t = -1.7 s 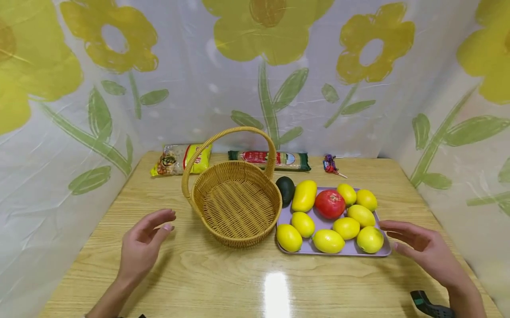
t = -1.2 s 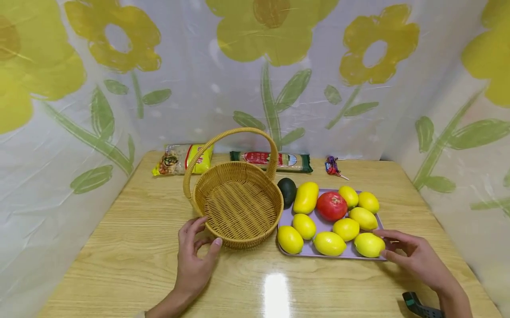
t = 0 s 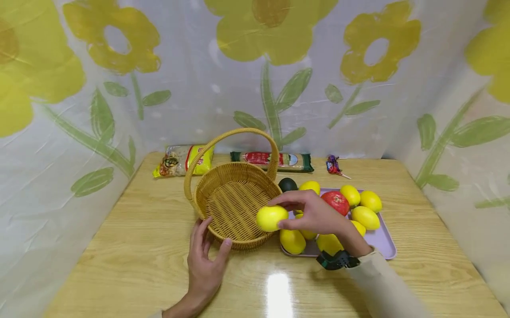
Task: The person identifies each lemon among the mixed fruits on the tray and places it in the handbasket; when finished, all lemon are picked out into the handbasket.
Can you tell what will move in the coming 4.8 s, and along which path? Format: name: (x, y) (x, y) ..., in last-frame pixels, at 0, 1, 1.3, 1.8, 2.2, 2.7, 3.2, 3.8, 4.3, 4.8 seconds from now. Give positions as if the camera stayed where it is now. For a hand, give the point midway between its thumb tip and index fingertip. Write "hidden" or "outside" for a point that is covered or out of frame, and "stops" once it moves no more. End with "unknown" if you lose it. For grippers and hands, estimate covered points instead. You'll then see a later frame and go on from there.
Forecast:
yellow lemon: (272, 218) (235, 228) stops
yellow lemon: (371, 201) (371, 201) (371, 201) (370, 200) (373, 189) (287, 211) (250, 228) (250, 222) stops
yellow lemon: (365, 218) (365, 218) (365, 218) (365, 218) (365, 218) (365, 218) (365, 218) (365, 218) (365, 215) (332, 207)
right hand: (268, 213) (366, 196) (375, 197) (363, 196) (367, 187) (284, 206) (250, 216) (359, 206) (359, 212) (331, 204)

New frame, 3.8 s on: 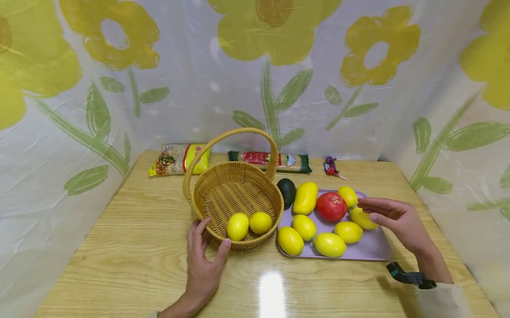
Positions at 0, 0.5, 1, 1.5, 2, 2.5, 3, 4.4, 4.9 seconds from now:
yellow lemon: (364, 218) (364, 216) (334, 208) (274, 213) (237, 211) stops
yellow lemon: (347, 196) (347, 196) (347, 196) (347, 196) (347, 196) (347, 196) (347, 196) (255, 225) (248, 231)
right hand: (357, 207) (356, 214) (330, 205) (265, 210) (244, 219) (330, 189) (348, 192) (246, 220) (283, 212)

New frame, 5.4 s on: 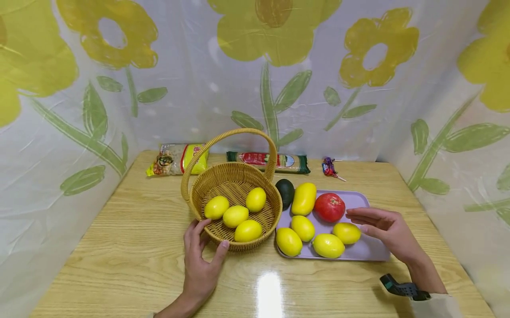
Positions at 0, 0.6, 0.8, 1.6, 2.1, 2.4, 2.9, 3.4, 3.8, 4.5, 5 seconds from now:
yellow lemon: (346, 233) (350, 232) (348, 225) (256, 225) (222, 224) stops
yellow lemon: (328, 246) (328, 246) (328, 246) (328, 246) (328, 246) (328, 246) (328, 246) (333, 243) (305, 216) (238, 231) (247, 231)
right hand: (347, 218) (346, 226) (344, 219) (248, 221) (262, 221) (310, 223) (337, 235) (326, 237) (299, 212) (232, 226) (295, 217)

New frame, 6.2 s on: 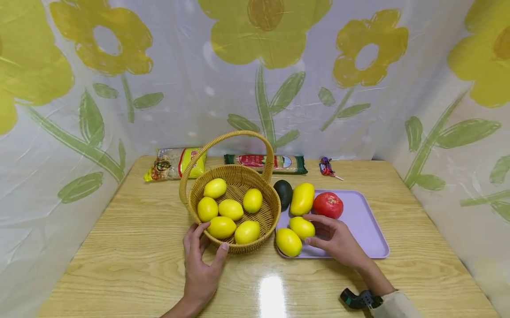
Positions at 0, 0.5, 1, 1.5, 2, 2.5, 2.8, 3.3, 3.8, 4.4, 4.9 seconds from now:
yellow lemon: (302, 228) (304, 228) (306, 223) (275, 211) (256, 219) (256, 225) (258, 212) stops
yellow lemon: (288, 242) (288, 242) (288, 242) (288, 242) (288, 242) (288, 242) (288, 242) (288, 242) (288, 242) (290, 239) (298, 224)
right hand: (297, 227) (297, 226) (303, 219) (270, 208) (249, 216) (249, 220) (252, 208) (276, 209) (310, 231) (287, 235) (295, 221)

